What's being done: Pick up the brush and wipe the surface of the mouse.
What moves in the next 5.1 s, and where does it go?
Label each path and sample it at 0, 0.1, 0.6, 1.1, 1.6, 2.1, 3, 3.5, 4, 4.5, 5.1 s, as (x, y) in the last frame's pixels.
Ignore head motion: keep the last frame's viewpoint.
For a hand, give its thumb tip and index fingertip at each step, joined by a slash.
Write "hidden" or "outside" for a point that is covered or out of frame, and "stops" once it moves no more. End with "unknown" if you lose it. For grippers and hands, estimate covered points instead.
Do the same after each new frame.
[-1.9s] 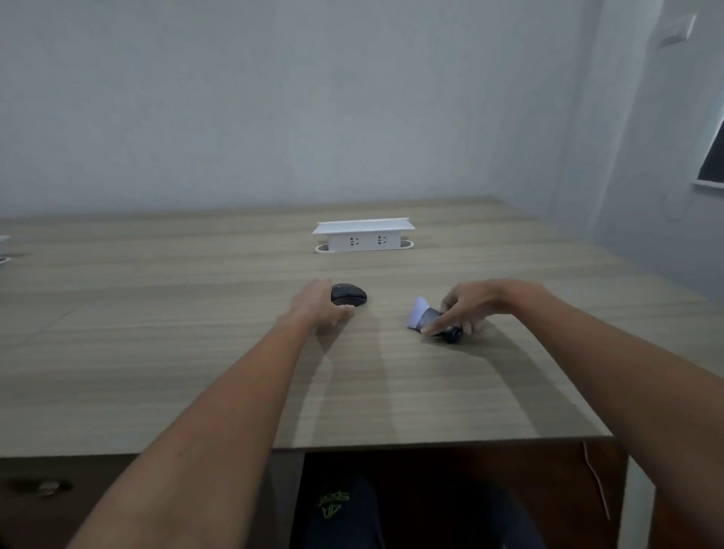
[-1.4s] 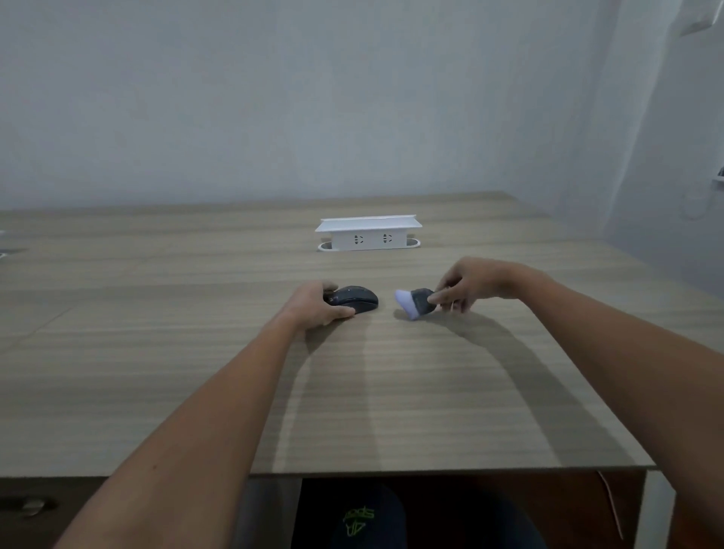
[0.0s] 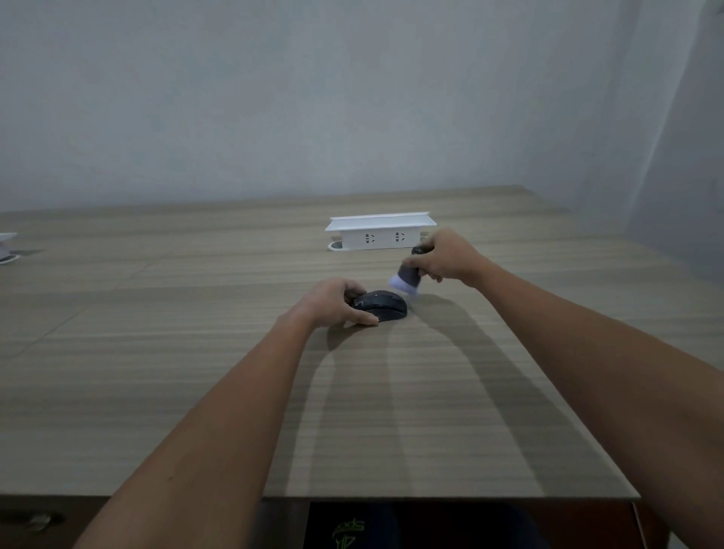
black-handled brush with pale bristles: (409, 273) (397, 276) (419, 278) (399, 285) (402, 274) (411, 276) (407, 277) (406, 281) (411, 282) (402, 297) (397, 302)
left hand: (377, 322)/(371, 304) (379, 321)/(371, 306) (389, 319)/(370, 307) (386, 314)/(367, 312) (386, 316)/(368, 312) (385, 317)/(373, 311) (384, 315)/(374, 311) (384, 300)/(371, 289) (373, 294)/(377, 298) (371, 292)/(373, 296) (369, 289)/(368, 297)
right hand: (408, 263)/(419, 271) (401, 263)/(412, 273) (418, 267)/(420, 273) (405, 270)/(408, 275) (406, 263)/(407, 269) (405, 271)/(406, 281) (401, 268)/(407, 275) (411, 272)/(413, 279) (415, 274)/(415, 278) (410, 290)/(417, 294) (402, 295)/(408, 295)

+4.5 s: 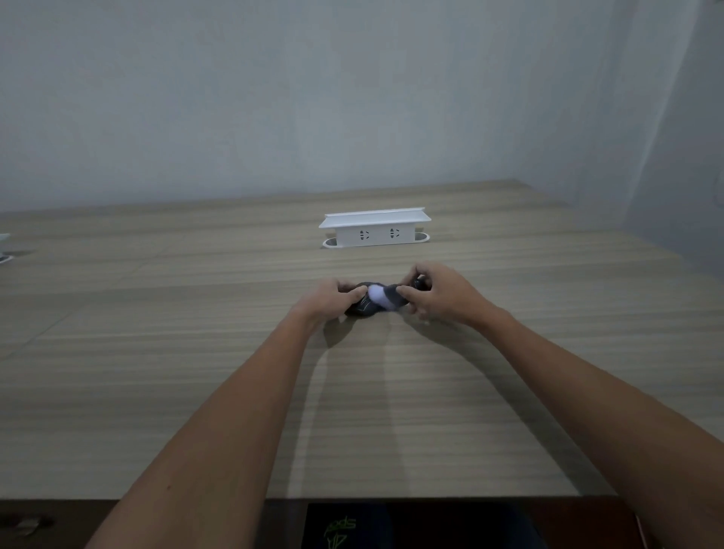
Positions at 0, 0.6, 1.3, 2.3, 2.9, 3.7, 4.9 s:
black-handled brush with pale bristles: (395, 294) (390, 299) (400, 287) (399, 272) (402, 273) (380, 265) (390, 271)
left hand: (364, 289)/(367, 293) (362, 286)/(362, 294) (362, 287)/(362, 296) (362, 286)/(361, 294) (362, 286)/(363, 293) (372, 310)/(361, 292) (366, 302)/(345, 290)
right hand: (403, 287)/(410, 290) (395, 292)/(401, 292) (397, 281)/(401, 281) (397, 266)/(401, 267) (402, 266)/(405, 267) (381, 257)/(384, 261) (394, 273)/(394, 270)

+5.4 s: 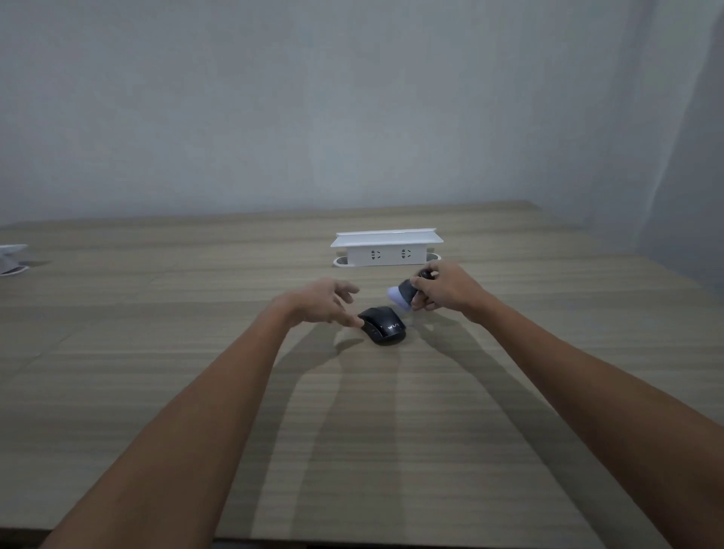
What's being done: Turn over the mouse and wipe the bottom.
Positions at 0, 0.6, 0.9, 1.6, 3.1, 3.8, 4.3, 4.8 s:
black-handled brush with pale bristles: (408, 290) (406, 300) (408, 297) (413, 303) (408, 301) (427, 302) (414, 314) (424, 314)
left hand: (360, 326)/(357, 293) (370, 340)/(380, 311) (373, 340)/(378, 313) (373, 342)/(378, 317) (389, 343)/(368, 321) (385, 318)/(379, 309) (373, 318)/(383, 311) (376, 317)/(381, 311)
right hand: (417, 280)/(416, 284) (410, 291)/(414, 297) (409, 285)/(415, 292) (414, 291)/(417, 297) (410, 291)/(414, 302) (428, 293)/(427, 300) (422, 305)/(419, 309) (423, 310)/(423, 312)

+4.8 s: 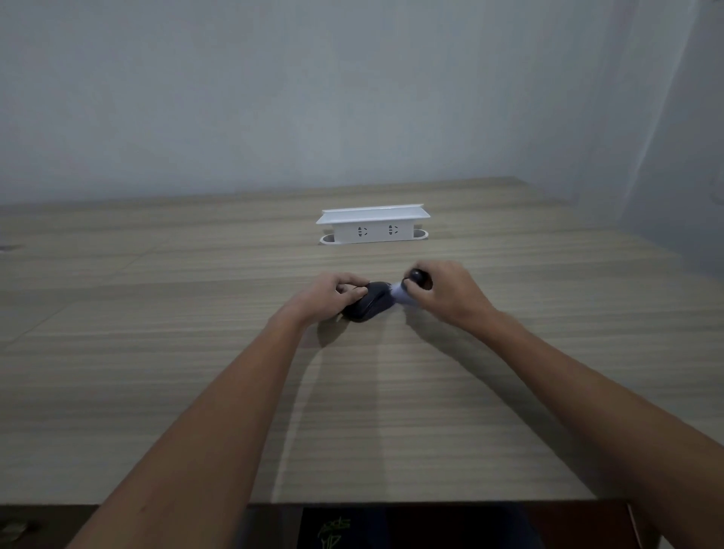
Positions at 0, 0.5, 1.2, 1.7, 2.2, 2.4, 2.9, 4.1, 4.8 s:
black-handled brush with pale bristles: (409, 286) (384, 304) (384, 301) (407, 280) (385, 296) (410, 276) (404, 269) (402, 297) (388, 274)
left hand: (362, 290)/(367, 285) (363, 290)/(365, 287) (359, 290)/(367, 285) (357, 289)/(368, 285) (357, 288)/(366, 285) (358, 287)/(371, 283) (381, 317)/(377, 281) (350, 300)/(354, 273) (379, 319)/(354, 292)
right hand: (409, 282)/(408, 284) (385, 297)/(380, 298) (387, 293)/(383, 295) (403, 272)/(400, 276) (391, 286)/(387, 291) (411, 269)/(408, 274) (410, 262)/(407, 269) (402, 283)/(409, 295) (388, 266)/(390, 275)

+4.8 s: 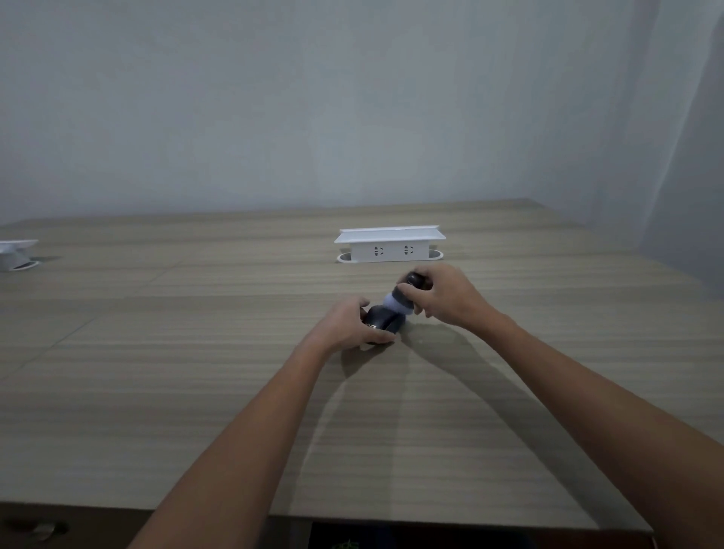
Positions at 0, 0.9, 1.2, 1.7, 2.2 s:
black-handled brush with pale bristles: (405, 294) (423, 306) (403, 311) (417, 300) (434, 313)
left hand: (395, 338)/(370, 310) (374, 334)/(374, 322) (372, 332)/(373, 319) (369, 333)/(372, 319) (377, 337)/(376, 325)
right hand: (405, 287)/(407, 296) (422, 299)/(419, 303) (408, 304)/(405, 307) (421, 293)/(416, 298) (437, 315)/(430, 307)

